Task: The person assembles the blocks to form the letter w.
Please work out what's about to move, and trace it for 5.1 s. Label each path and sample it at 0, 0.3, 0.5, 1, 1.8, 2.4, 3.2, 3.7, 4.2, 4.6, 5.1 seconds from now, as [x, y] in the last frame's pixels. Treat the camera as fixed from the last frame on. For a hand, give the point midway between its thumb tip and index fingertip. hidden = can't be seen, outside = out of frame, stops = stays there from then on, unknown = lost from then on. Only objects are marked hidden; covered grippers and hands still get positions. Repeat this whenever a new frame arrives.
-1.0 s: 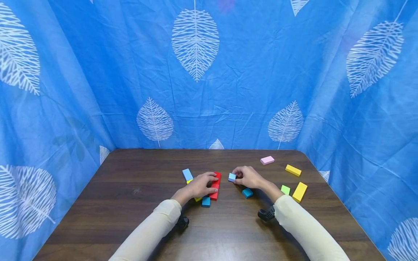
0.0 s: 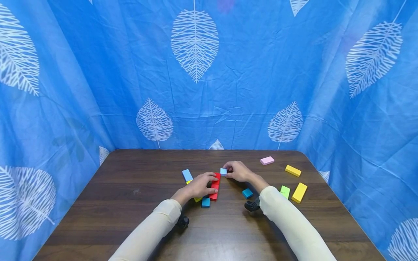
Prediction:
right hand: [226, 173] [225, 173] [225, 174] [225, 174] [236, 172] [247, 173] [264, 179] [277, 184] [285, 193] [285, 195] [279, 191]

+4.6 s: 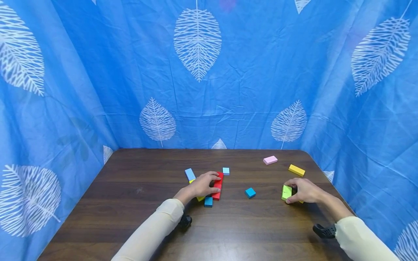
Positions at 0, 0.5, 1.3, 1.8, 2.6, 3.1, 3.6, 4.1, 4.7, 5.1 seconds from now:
lime green block: [287, 192] [282, 189] [259, 179] [246, 180] [235, 180] stops
right hand: [288, 195] [282, 191] [260, 181] [247, 182] [234, 182] [236, 181] [236, 181] [236, 179] [242, 174] [249, 167]

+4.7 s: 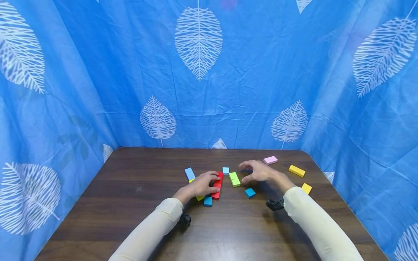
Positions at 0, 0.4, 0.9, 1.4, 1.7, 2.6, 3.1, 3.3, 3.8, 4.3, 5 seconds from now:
pink block: [270, 160] [270, 160] [270, 160] [270, 160] [269, 160] [269, 160] [264, 165] [261, 166] [254, 171] [250, 174] [242, 187]
right hand: [242, 174] [249, 167] [260, 161] [268, 157] [271, 158] [271, 160] [266, 165] [263, 166] [255, 172] [251, 175] [241, 189]

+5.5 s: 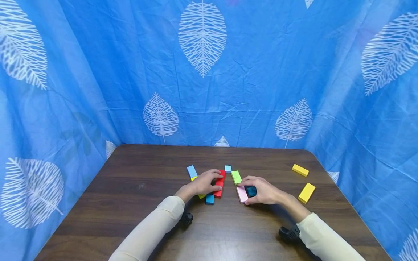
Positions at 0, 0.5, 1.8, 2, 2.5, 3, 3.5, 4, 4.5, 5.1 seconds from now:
teal square block: [251, 191] [251, 191] [251, 191] [251, 191] [251, 191] [251, 191] [251, 191] [253, 192] [254, 196] [253, 201]
right hand: [242, 196] [243, 195] [243, 194] [244, 193] [252, 191] [257, 190] [256, 191] [254, 193] [256, 199] [256, 203]

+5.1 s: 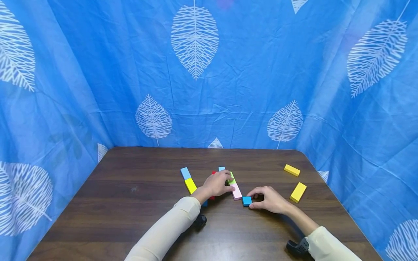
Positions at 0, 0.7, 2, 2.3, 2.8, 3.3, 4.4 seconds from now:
right hand: [249, 203] [248, 204] [266, 192] [274, 190] [294, 186] [306, 192] [302, 193]

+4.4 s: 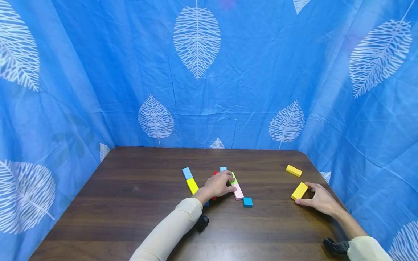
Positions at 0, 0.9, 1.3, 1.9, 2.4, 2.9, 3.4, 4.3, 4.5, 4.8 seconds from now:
yellow rectangular block: [299, 191] [281, 188] [271, 188] [262, 189] [257, 189] stops
right hand: [303, 194] [285, 190] [275, 189] [265, 190] [260, 190] [258, 191] [258, 191] [260, 188] [265, 182] [275, 174]

